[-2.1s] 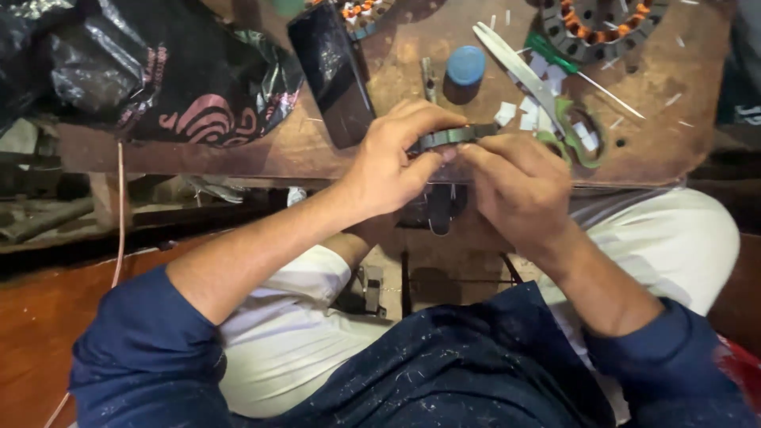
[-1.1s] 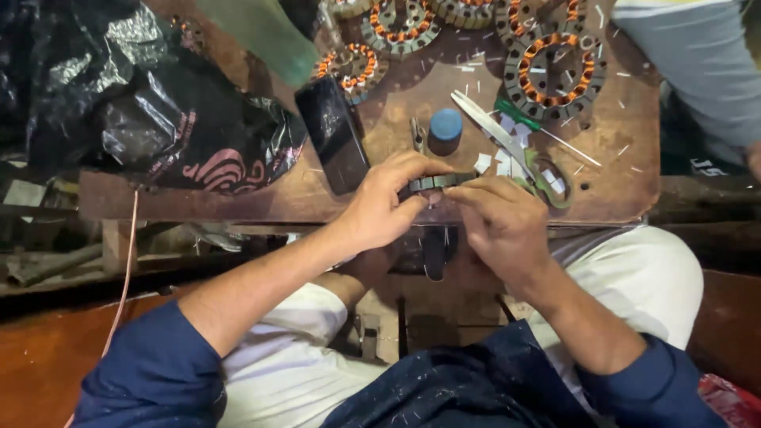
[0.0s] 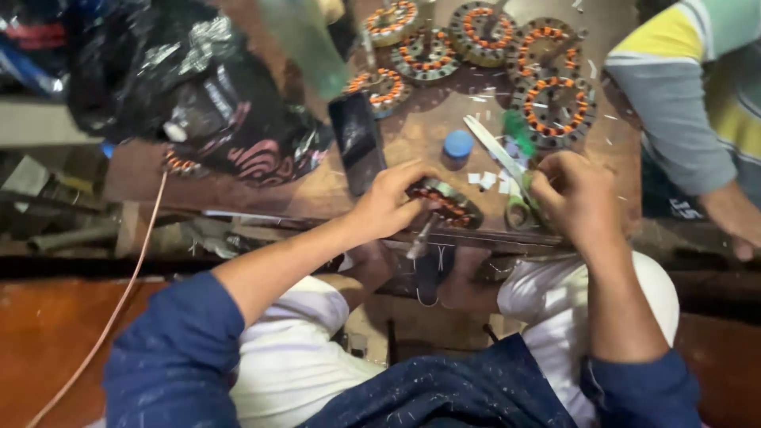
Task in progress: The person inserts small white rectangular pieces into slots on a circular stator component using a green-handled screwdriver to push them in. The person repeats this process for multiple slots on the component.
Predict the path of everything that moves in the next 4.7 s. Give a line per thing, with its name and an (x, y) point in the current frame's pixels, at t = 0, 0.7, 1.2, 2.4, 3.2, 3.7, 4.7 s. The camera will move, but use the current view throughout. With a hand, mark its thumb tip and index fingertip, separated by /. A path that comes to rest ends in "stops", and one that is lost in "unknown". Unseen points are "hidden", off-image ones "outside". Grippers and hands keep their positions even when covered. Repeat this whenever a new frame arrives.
circular stator with copper coils and shaft: (444, 203) (437, 187) (443, 184) (448, 189) (440, 190) (445, 185) (448, 186)
green-handled screwdriver: (526, 147) (522, 186) (504, 206) (461, 211) (527, 143) stops
left hand: (426, 203)/(439, 177) (425, 200)/(442, 178) (428, 197)/(446, 175) (436, 204)/(452, 183) (435, 204)/(439, 170) (436, 199)/(443, 175) (440, 199)/(447, 178)
right hand: (538, 180)/(546, 172) (472, 193)/(491, 180) (459, 193)/(478, 184) (459, 212)/(462, 201) (508, 181)/(501, 166) (464, 206)/(459, 199) (465, 199)/(458, 189)

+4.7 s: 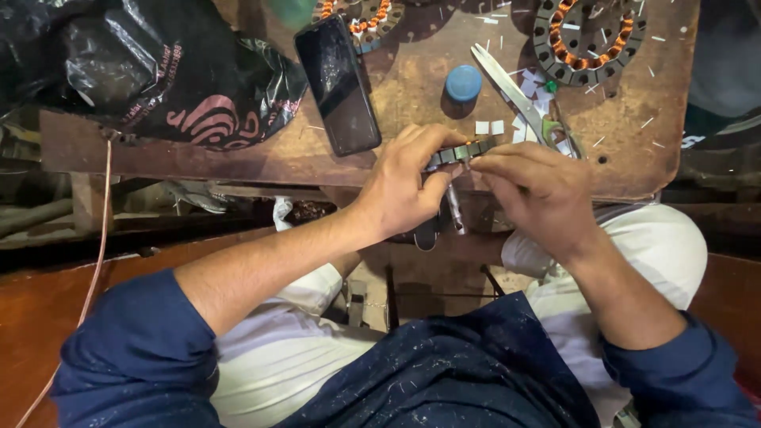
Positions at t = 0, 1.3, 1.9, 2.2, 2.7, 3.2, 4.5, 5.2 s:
circular stator with copper coils and shaft: (460, 153) (456, 168) (460, 150) (460, 160) (452, 160) (454, 152) (445, 150) (445, 151)
green-handled screwdriver: (552, 92) (552, 92) (552, 92) (552, 92) (568, 97) (589, 127) (525, 148) (526, 142)
left hand: (450, 169)/(459, 143) (460, 187)/(464, 149) (456, 172)/(467, 136) (452, 183)/(464, 150) (449, 177)/(452, 140) (452, 168)/(454, 135) (433, 163)/(452, 139) (430, 167)/(448, 138)
right hand: (481, 169)/(474, 158) (476, 175)/(490, 155) (481, 164)/(479, 154) (474, 171)/(492, 143) (575, 115)/(586, 116) (542, 146)/(553, 126) (493, 156)/(498, 144) (489, 157)/(485, 147)

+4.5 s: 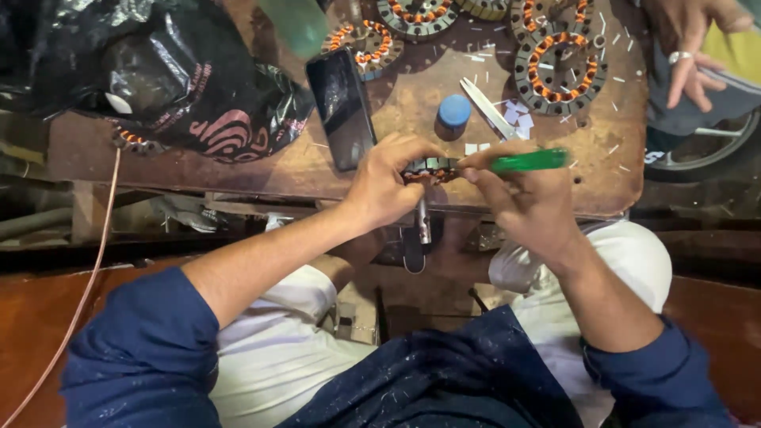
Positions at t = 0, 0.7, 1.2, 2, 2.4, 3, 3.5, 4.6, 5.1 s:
circular stator with copper coils and shaft: (430, 170) (431, 171) (433, 172) (429, 168) (432, 166) (435, 171) (432, 171) (434, 195) (431, 175)
green-handled screwdriver: (499, 164) (500, 160) (517, 128) (510, 115) stops
small white paper piece: (484, 147) (484, 147) (484, 147) (445, 177) (441, 173) (441, 180) (441, 177) hidden hidden
left hand: (420, 181)/(437, 160) (417, 185)/(433, 159) (423, 183)/(430, 159) (424, 184)/(429, 156) (426, 181)/(428, 158) (428, 186)/(432, 160) (429, 184)/(433, 158) (430, 228)/(432, 188) (439, 188)/(443, 159)
right hand: (473, 173)/(477, 162) (469, 174)/(465, 166) (532, 149)/(530, 124) (455, 189)/(453, 179) (456, 182)/(452, 176) (452, 184)/(447, 174) (454, 186)/(452, 175) (458, 211)/(455, 187) (452, 183)/(461, 173)

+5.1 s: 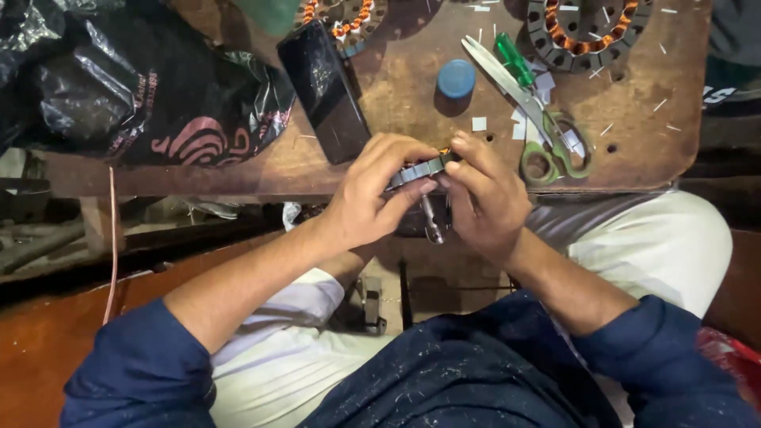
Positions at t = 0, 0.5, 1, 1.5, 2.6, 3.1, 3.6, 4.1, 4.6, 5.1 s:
circular stator with copper coils and shaft: (421, 170) (423, 174) (418, 162) (436, 163) (431, 159) (429, 160) (431, 157) (437, 155) (438, 147) (438, 153)
green-handled screwdriver: (528, 80) (528, 80) (528, 80) (543, 52) (518, 148) (525, 106) (512, 70) stops
small white paper piece: (479, 124) (479, 124) (479, 124) (479, 124) (479, 124) (479, 124) (488, 135) (445, 167) (438, 159) (451, 160)
left hand: (429, 186)/(431, 152) (429, 191)/(427, 150) (419, 177)/(418, 146) (433, 180)/(435, 145) (413, 174)/(430, 147) (421, 165)/(426, 144) (422, 183)/(425, 142) (423, 174)/(429, 142) (425, 168)/(426, 142) (438, 173)/(438, 139)
right hand: (449, 173)/(457, 165) (447, 170)/(459, 150) (439, 167)/(435, 141) (543, 85)/(541, 81) (481, 156)/(493, 146) (539, 118)/(539, 85) (497, 147)/(501, 133) (467, 173)/(457, 168) (457, 173)/(446, 161) (461, 157)/(472, 152)

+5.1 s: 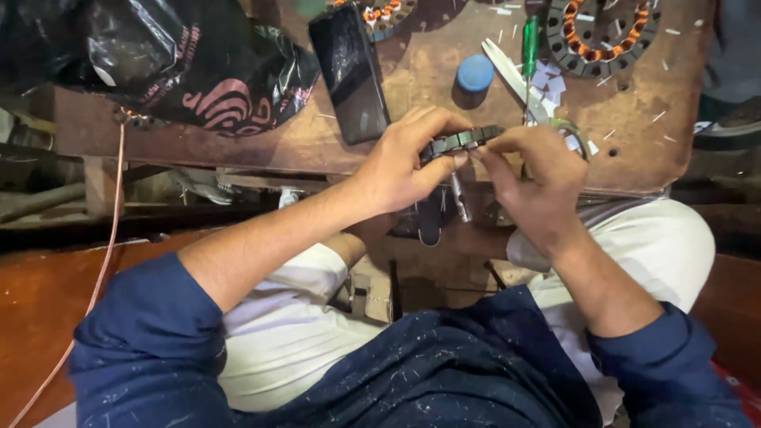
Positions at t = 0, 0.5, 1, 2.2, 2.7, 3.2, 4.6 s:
circular stator with copper coils and shaft: (460, 141) (455, 180) (457, 147) (454, 141) (456, 134) (457, 129) hidden
scissors with olive-green handles: (537, 111) (537, 111) (537, 111) (542, 113) (564, 98) (571, 101) (571, 101)
left hand: (458, 160)/(462, 128) (444, 209)/(461, 173) (456, 164)/(462, 129) (447, 158)/(448, 126) (449, 147)/(454, 120) (448, 147)/(454, 120) (515, 119)/(527, 105)
right hand: (481, 147)/(494, 141) (475, 193)/(466, 163) (471, 156)/(482, 146) (548, 152)/(569, 115) (580, 147)/(588, 123) (517, 180)/(556, 135) (527, 174)/(536, 156)

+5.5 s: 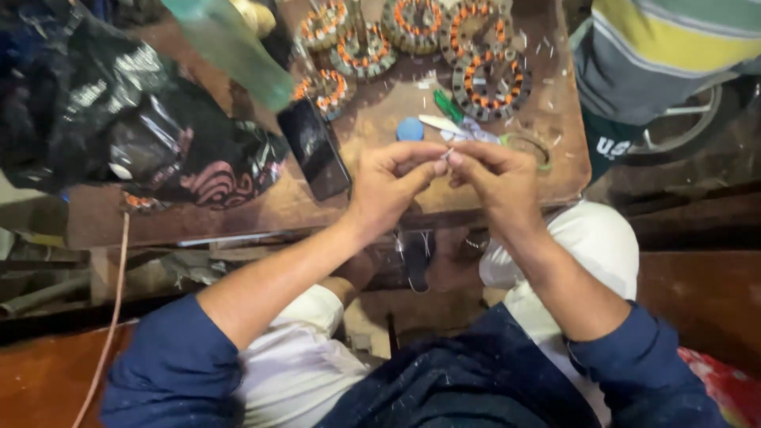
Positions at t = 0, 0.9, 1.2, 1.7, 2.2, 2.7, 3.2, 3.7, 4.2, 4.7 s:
small white paper piece: (447, 153) hidden hidden (448, 163) (443, 166) (440, 166) (483, 159) (446, 181) (416, 205) (414, 204)
left hand: (440, 164)/(446, 151) (435, 161)/(441, 148) (439, 171)/(443, 157) (440, 172)/(447, 162) (432, 173)/(439, 161) (429, 174)/(433, 163) (395, 209)/(386, 169) (377, 197)/(379, 175) (391, 209)/(403, 176) (393, 202)/(401, 176)
right hand: (455, 158)/(451, 145) (468, 217)/(458, 199) (475, 177)/(471, 169) (462, 167)/(455, 158) (451, 172)/(446, 163) (445, 177)/(440, 159) (479, 161)/(476, 153) (454, 188)/(455, 176) (420, 202)/(422, 201) (421, 204)/(420, 199)

